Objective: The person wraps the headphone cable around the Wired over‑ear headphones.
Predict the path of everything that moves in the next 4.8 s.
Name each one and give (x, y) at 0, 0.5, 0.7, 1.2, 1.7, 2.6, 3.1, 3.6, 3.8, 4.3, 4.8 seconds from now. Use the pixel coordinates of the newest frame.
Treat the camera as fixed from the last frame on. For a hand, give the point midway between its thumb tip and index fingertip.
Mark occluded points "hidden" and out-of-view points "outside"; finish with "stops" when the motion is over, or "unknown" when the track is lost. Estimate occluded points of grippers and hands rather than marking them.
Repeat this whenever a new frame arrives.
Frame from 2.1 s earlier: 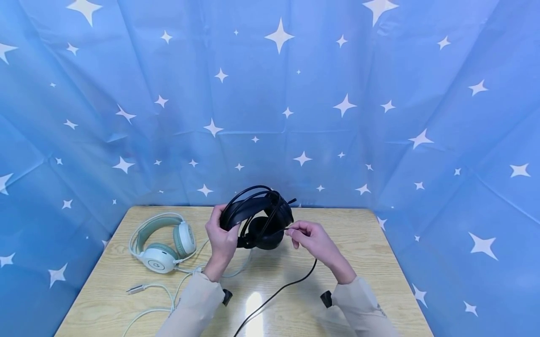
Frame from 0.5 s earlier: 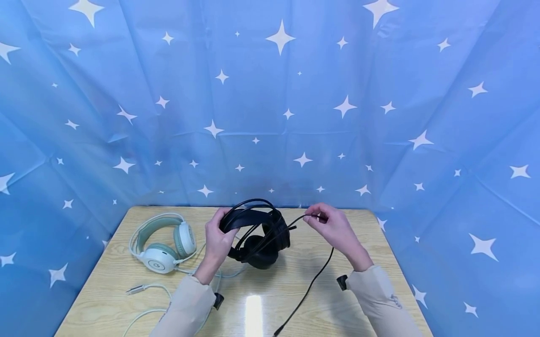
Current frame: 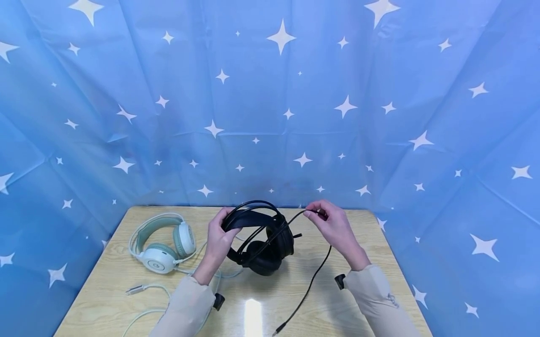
black wired headphones: (262, 239) (265, 243) (267, 244) (269, 252) (270, 254) (274, 239) (273, 220) (271, 212) (269, 210) stops
left hand: (248, 220) (252, 222) (251, 224) (244, 225) (242, 225) (233, 220) (233, 213) (232, 210) stops
right hand: (313, 213) (314, 212) (314, 211) (307, 216) (301, 219) (294, 221) unknown

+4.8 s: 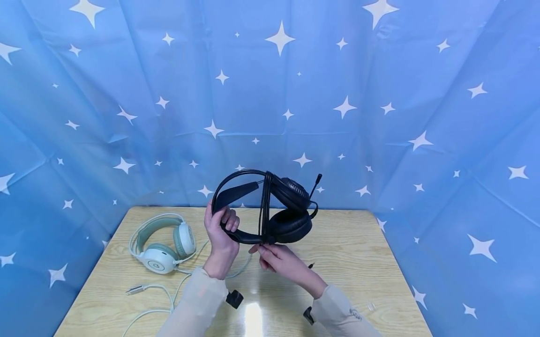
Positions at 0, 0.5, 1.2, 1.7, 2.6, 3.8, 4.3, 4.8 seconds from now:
black wired headphones: (265, 208) (264, 210) (259, 214) (261, 227) (263, 247) (267, 254) (269, 258) (271, 256)
left hand: (230, 208) (235, 210) (239, 212) (246, 218) (252, 223) (246, 229) stops
right hand: (261, 252) (260, 259) (274, 254) (296, 245) (308, 238) (309, 227) (299, 229) (298, 231)

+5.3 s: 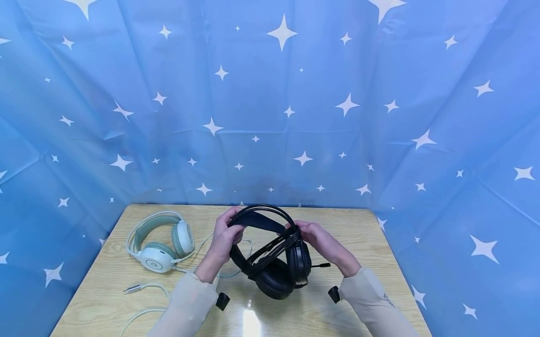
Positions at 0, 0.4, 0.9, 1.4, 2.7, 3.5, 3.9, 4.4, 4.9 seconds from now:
black wired headphones: (272, 252) (272, 249) (276, 252) (276, 253) (315, 235) stops
left hand: (253, 222) (265, 222) (266, 216) (266, 207) (235, 245) (233, 249) (235, 251) (232, 252) (231, 247)
right hand: (299, 229) (296, 230) (302, 230) (300, 233) (341, 227) (345, 228) (346, 228) (351, 228) (357, 224)

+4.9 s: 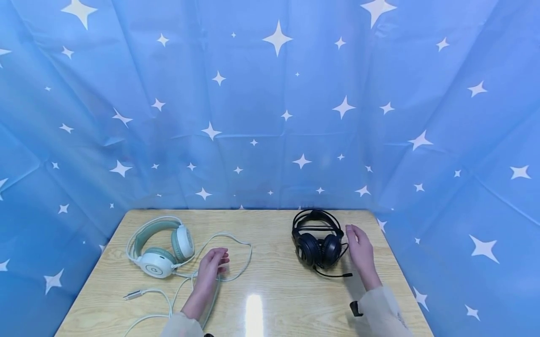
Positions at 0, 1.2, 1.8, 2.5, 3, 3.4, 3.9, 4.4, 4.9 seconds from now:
mint green and white wired headphones: (161, 247) (161, 247) (161, 247) (162, 247) (162, 247) (163, 245) (174, 232) (213, 232) (244, 239)
left hand: (231, 251) (191, 230) (149, 232) (139, 248) (149, 253) (144, 243) (153, 230) (195, 220) (229, 223)
right hand: (356, 226) (329, 249) (315, 255) (317, 257) (314, 256) (311, 257) (305, 257) (296, 245) (289, 230)

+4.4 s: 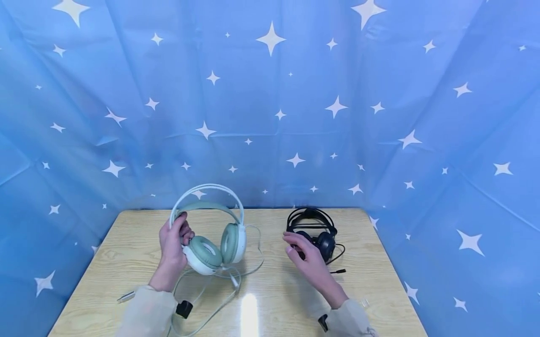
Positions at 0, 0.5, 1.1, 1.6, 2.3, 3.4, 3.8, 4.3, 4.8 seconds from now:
mint green and white wired headphones: (208, 230) (240, 237) (251, 240) (256, 247) (257, 251) (256, 252) (256, 254) (246, 244) (234, 235)
left hand: (190, 219) (224, 222) (238, 226) (251, 219) (250, 235) (253, 234) (243, 234) (226, 225) (206, 221)
right hand: (291, 243) (283, 228) (280, 224) (280, 226) (276, 228) (274, 227) (274, 230) (305, 218) (318, 226)

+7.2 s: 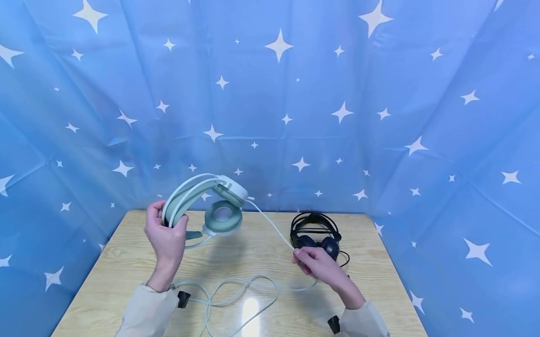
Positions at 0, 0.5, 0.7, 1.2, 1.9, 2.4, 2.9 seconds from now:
mint green and white wired headphones: (209, 208) (217, 214) (226, 222) (237, 241) (236, 249) (237, 252) (237, 260)
left hand: (184, 211) (198, 213) (208, 217) (220, 226) (221, 229) (217, 229) (210, 230)
right hand: (302, 258) (295, 253) (287, 258) (285, 238) (283, 231) (279, 232) (279, 241)

